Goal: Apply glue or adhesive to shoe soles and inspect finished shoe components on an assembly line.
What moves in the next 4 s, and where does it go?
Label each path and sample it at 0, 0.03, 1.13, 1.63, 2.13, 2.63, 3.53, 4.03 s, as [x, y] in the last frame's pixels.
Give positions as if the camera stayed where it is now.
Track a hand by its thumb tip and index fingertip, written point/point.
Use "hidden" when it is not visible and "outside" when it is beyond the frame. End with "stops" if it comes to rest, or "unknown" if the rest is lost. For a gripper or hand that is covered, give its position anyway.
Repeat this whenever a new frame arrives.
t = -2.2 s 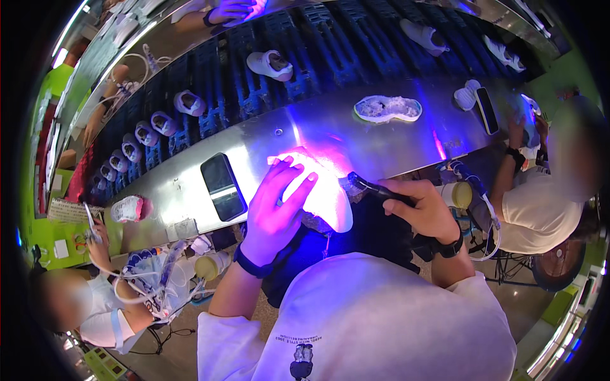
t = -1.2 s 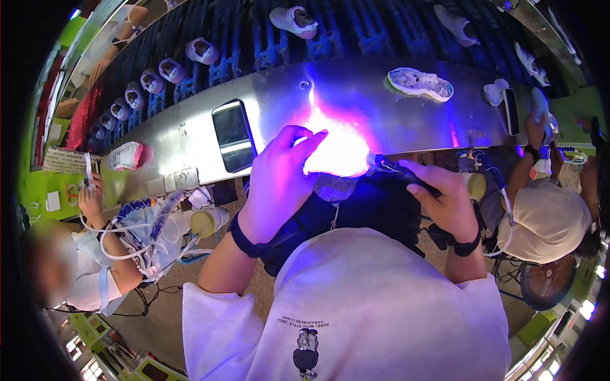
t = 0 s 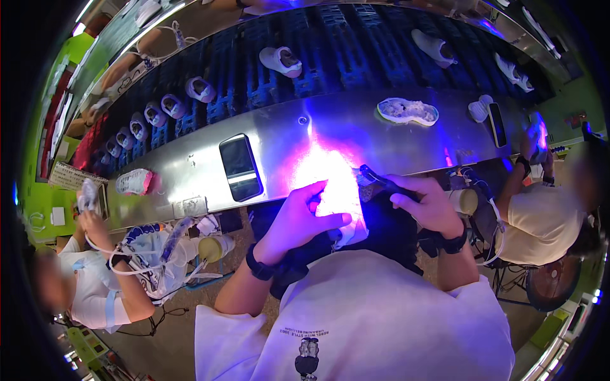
black-handled brush: [389, 185] [388, 185] [405, 182] [398, 183] [383, 171] [373, 160] [371, 168] [384, 157]
small white sneaker with pink heel: [334, 192] [334, 193] [340, 163] [333, 171] [331, 178] [327, 172] [318, 179] [338, 177]
left hand: [349, 220]/[336, 185] [349, 219]/[338, 189] [354, 173]/[319, 154] [326, 162]/[333, 173] [308, 168]/[329, 172] [306, 171]/[344, 186] [321, 199]/[315, 167] [344, 203]/[330, 159]
right hand: [393, 200]/[383, 176] [391, 201]/[382, 178] [413, 196]/[405, 173] [409, 200]/[400, 173] [401, 185]/[387, 159] [386, 174]/[373, 148] [379, 184]/[375, 156] [394, 176]/[391, 148]

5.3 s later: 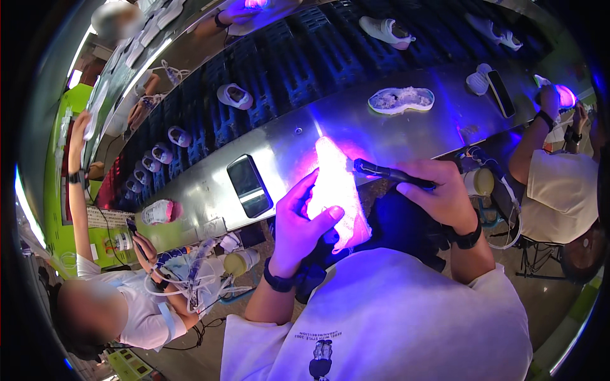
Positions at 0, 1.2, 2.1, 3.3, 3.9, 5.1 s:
black-handled brush: [393, 174] [413, 168] [398, 166] [441, 103] [446, 127] [453, 156]
small white sneaker with pink heel: [338, 195] [349, 170] [326, 135] [202, 117] stops
left hand: [340, 211]/[319, 171] [315, 162]/[337, 149] [304, 135]/[315, 120] [261, 102]/[250, 94] [347, 146]/[332, 127] [403, 147]/[406, 132]
right hand: [401, 190]/[394, 166] [425, 189]/[417, 157] [411, 177]/[403, 151] [441, 126]/[443, 108] [449, 148]/[446, 127] [454, 181]/[453, 151]

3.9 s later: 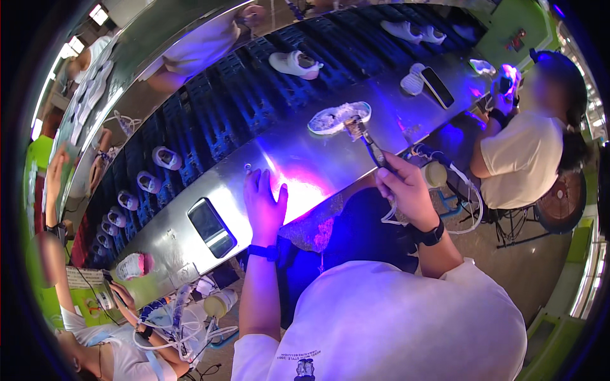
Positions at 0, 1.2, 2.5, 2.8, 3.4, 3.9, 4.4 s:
black-handled brush: [374, 150] [384, 180] [369, 188] [369, 179] [398, 141] [404, 145] [404, 138]
left hand: [284, 187]/[266, 172] [324, 192]/[321, 180] [329, 186]/[328, 183] [329, 191]/[327, 187] [329, 165]/[328, 157] [337, 113]/[336, 100] [326, 107]/[326, 107]
right hand: [380, 171]/[374, 150] [390, 204]/[382, 175] [381, 206]/[370, 183] [383, 200]/[373, 176] [401, 163]/[401, 142] [409, 160]/[408, 143] [410, 156]/[409, 137]

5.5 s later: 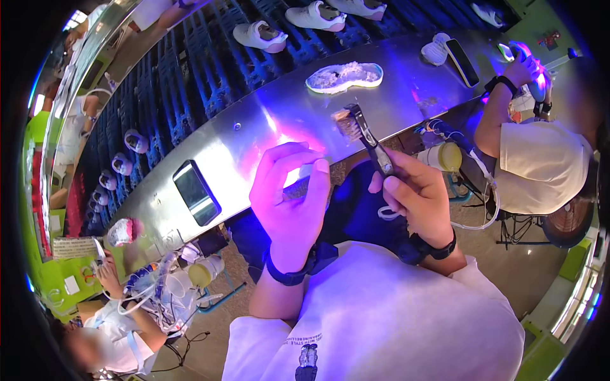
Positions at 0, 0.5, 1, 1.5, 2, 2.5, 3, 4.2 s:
black-handled brush: [372, 145] [373, 149] [365, 148] [351, 155] [346, 154] [403, 117] [376, 123] [363, 120]
small white sneaker with pink heel: [259, 36] [259, 36] [259, 36] [259, 36] [259, 36] [259, 36] [259, 36] [224, 72]
left hand: [318, 163]/[310, 155] [333, 165]/[326, 156] [328, 161]/[321, 150] [317, 164]/[307, 158] [307, 157]/[300, 156] [228, 162]/[236, 159] [225, 99]/[224, 95] [233, 86]/[225, 60]
right hand: [384, 181]/[374, 145] [385, 186]/[375, 152] [375, 187]/[368, 152] [365, 191]/[360, 156] [363, 186]/[358, 157] [411, 146]/[407, 119] [385, 141]/[385, 120] [367, 137]/[367, 121]

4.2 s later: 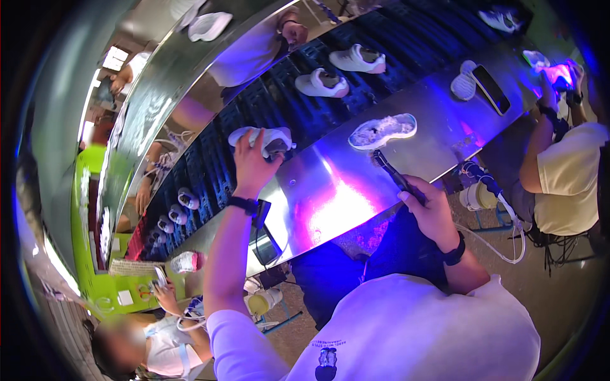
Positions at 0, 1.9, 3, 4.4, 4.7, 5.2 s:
black-handled brush: [397, 177] [413, 192] [368, 203] [386, 219] [391, 220] [394, 220]
small white sneaker with pink heel: [262, 141] [322, 235] [297, 264] [297, 256] [301, 245] [302, 237]
left hand: [274, 151]/[262, 128] [327, 209]/[335, 192] [323, 256]/[331, 246] [314, 237]/[320, 220] [317, 235]/[317, 211] [320, 234]/[313, 206]
right hand: [403, 195]/[402, 177] [418, 209]/[414, 191] [377, 219]/[371, 199] [393, 231]/[383, 214] [394, 232]/[386, 215] [395, 232]/[390, 221]

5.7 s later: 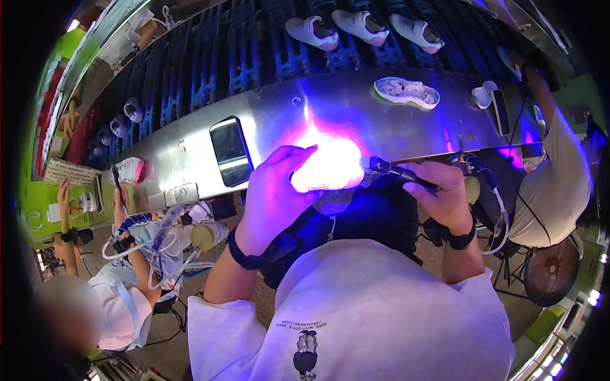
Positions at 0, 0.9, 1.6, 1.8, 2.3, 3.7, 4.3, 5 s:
black-handled brush: [399, 172] [385, 152] [381, 157] [380, 161] [389, 169] [385, 148] [369, 146] [389, 125]
small white sneaker with pink heel: [329, 164] [330, 170] [333, 171] [334, 169] [331, 158] [328, 163] [320, 163] [339, 152]
left hand: [317, 190]/[314, 147] [337, 203]/[322, 155] [341, 187]/[337, 167] [338, 182]/[336, 165] [331, 165]/[325, 152] [306, 162]/[345, 175] [299, 156]/[316, 147] [343, 177]/[324, 132]
right hand: [407, 187]/[403, 165] [390, 165]/[386, 148] [386, 171]/[381, 155] [386, 174]/[382, 157] [396, 182]/[389, 165] [392, 160]/[387, 140] [372, 165]/[372, 144] [396, 142]/[394, 117]

